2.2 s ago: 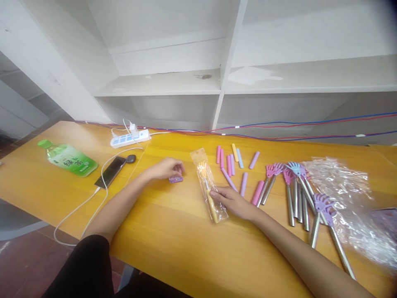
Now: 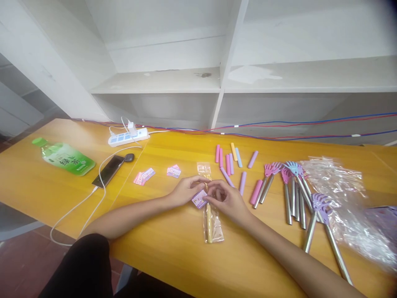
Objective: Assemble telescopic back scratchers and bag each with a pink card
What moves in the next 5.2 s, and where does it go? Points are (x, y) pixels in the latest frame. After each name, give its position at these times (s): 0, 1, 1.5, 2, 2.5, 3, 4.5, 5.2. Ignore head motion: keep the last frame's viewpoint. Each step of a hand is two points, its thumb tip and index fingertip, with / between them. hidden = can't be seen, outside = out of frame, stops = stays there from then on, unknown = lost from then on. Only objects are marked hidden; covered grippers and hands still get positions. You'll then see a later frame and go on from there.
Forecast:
yellow back scratcher in clear bag: (210, 207) (208, 218) (210, 222) (204, 226) (201, 227) (200, 228) (198, 230) (198, 231)
single pink card: (200, 199) (207, 188) (207, 184) (209, 184) (207, 184) (200, 202) (205, 184) (203, 188)
left hand: (207, 186)/(210, 183) (205, 182)/(204, 178) (204, 184)/(205, 175) (206, 187)/(206, 174) (204, 181)/(205, 177) (204, 181)/(201, 182) (203, 177)/(198, 179) (203, 178)/(198, 180)
right hand: (204, 198)/(207, 188) (214, 193)/(213, 192) (215, 191)/(214, 193) (216, 191)/(213, 191) (218, 188)/(218, 188) (209, 204)/(206, 205) (214, 187)/(211, 185) (212, 189)/(207, 185)

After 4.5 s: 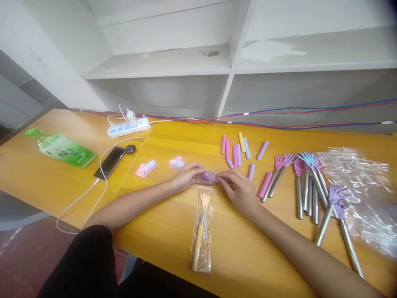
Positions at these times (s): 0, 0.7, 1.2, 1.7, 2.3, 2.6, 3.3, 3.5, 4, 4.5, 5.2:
yellow back scratcher in clear bag: (203, 223) (203, 225) (201, 223) (201, 224) (202, 216) (202, 212) (202, 208) (203, 207) (204, 216) (201, 220) (208, 218)
single pink card: (210, 176) (208, 181) (207, 182) (208, 183) (212, 177) (213, 172) (210, 169) (210, 168) (213, 176) (210, 178) (213, 177)
left hand: (208, 169)/(203, 172) (208, 170)/(202, 172) (207, 169)/(202, 172) (208, 170)/(203, 173) (214, 178)/(215, 176) (211, 175)/(211, 174) (209, 171)/(208, 170) (208, 171)/(208, 169) (214, 179)/(214, 176) (217, 182)/(209, 179) (215, 178)/(212, 177)
right hand: (220, 180)/(217, 177) (218, 182)/(212, 178) (217, 184)/(211, 179) (217, 181)/(214, 172) (220, 180)/(210, 172) (220, 182)/(209, 174) (224, 182)/(213, 174) (225, 180)/(216, 175) (221, 175)/(221, 183) (217, 179)/(217, 185) (220, 175)/(219, 181)

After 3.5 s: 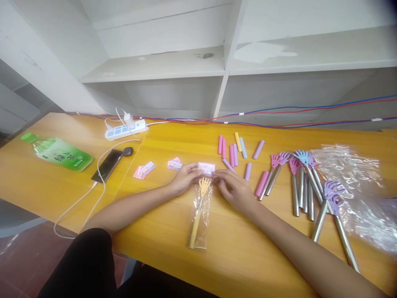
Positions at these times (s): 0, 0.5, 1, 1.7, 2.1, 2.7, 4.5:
yellow back scratcher in clear bag: (201, 208) (202, 216) (199, 220) (206, 218) (208, 218) (208, 215) hidden
single pink card: (207, 168) (210, 176) (207, 178) (210, 177) (211, 177) (209, 175) hidden
left hand: (205, 171)/(205, 170) (211, 179)/(211, 177) (214, 182)/(206, 180) (211, 179)/(210, 177) (210, 178)/(211, 176) (209, 174)/(207, 176) (204, 171)/(206, 184)
right hand: (222, 180)/(213, 175) (218, 175)/(218, 183) (214, 180)/(215, 186) (217, 175)/(216, 181) (218, 174)/(218, 182) (220, 172)/(222, 185) unknown

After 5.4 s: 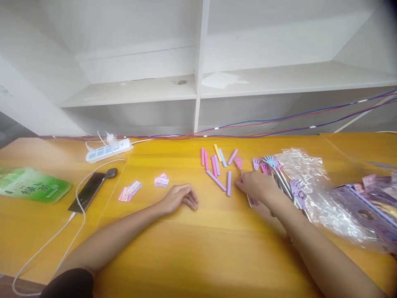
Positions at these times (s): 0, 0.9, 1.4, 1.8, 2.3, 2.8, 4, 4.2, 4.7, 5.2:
pink telescopic back scratcher: (243, 178) (211, 184) (226, 180) (237, 173) (235, 174) (232, 177) (220, 169) (219, 172) (218, 180) (217, 181)
pink handle grip: hidden (204, 202) (201, 194) (196, 187) (192, 184) (190, 185) (183, 181) (183, 181) (183, 185) (182, 186)
left hand: (192, 187)/(194, 199) (204, 218)/(202, 196) (196, 195)/(198, 197) (189, 186)/(192, 193) (189, 184)/(191, 188) (190, 185)/(191, 185) (185, 179)/(187, 181) (185, 180)/(188, 182) (189, 184)/(187, 186) (188, 184)/(187, 186)
right hand: (240, 182)/(245, 187) (198, 190)/(201, 191) (223, 177)/(220, 181) (239, 168)/(233, 173) (234, 171)/(229, 173) (231, 172)/(228, 175) unknown

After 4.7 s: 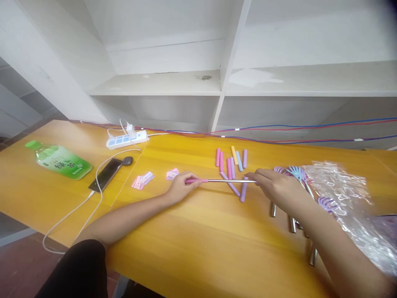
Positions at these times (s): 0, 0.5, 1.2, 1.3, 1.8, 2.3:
pink telescopic back scratcher: (236, 181) (234, 182) (224, 192) (224, 192) (221, 196) (222, 198)
pink handle grip: (196, 181) (195, 181) (199, 189) (199, 189) (201, 193) (203, 195)
left hand: (201, 181)/(199, 182) (201, 181)/(199, 182) (206, 192)/(205, 190) (206, 193)/(205, 191) (207, 197)/(208, 194) (208, 199)/(209, 195)
right hand: (263, 181)/(247, 176) (260, 184)/(246, 178) (241, 191)/(227, 185) (240, 192)/(227, 186) (236, 196)/(223, 190) (229, 199)/(221, 195)

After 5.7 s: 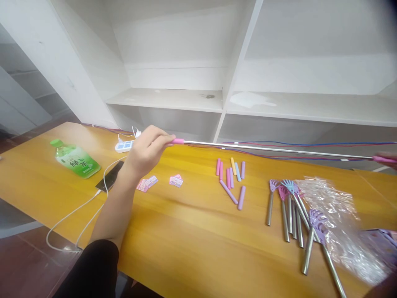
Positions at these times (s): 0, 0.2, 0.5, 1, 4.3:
pink telescopic back scratcher: (278, 150) (249, 154) (229, 170) (226, 173) (251, 161)
pink handle grip: (175, 141) (193, 149) (211, 168) (209, 169) (197, 159)
left hand: (171, 143)/(177, 140) (188, 153)/(196, 150) (209, 172)/(214, 169) (207, 171)/(209, 169) (196, 162)/(200, 159)

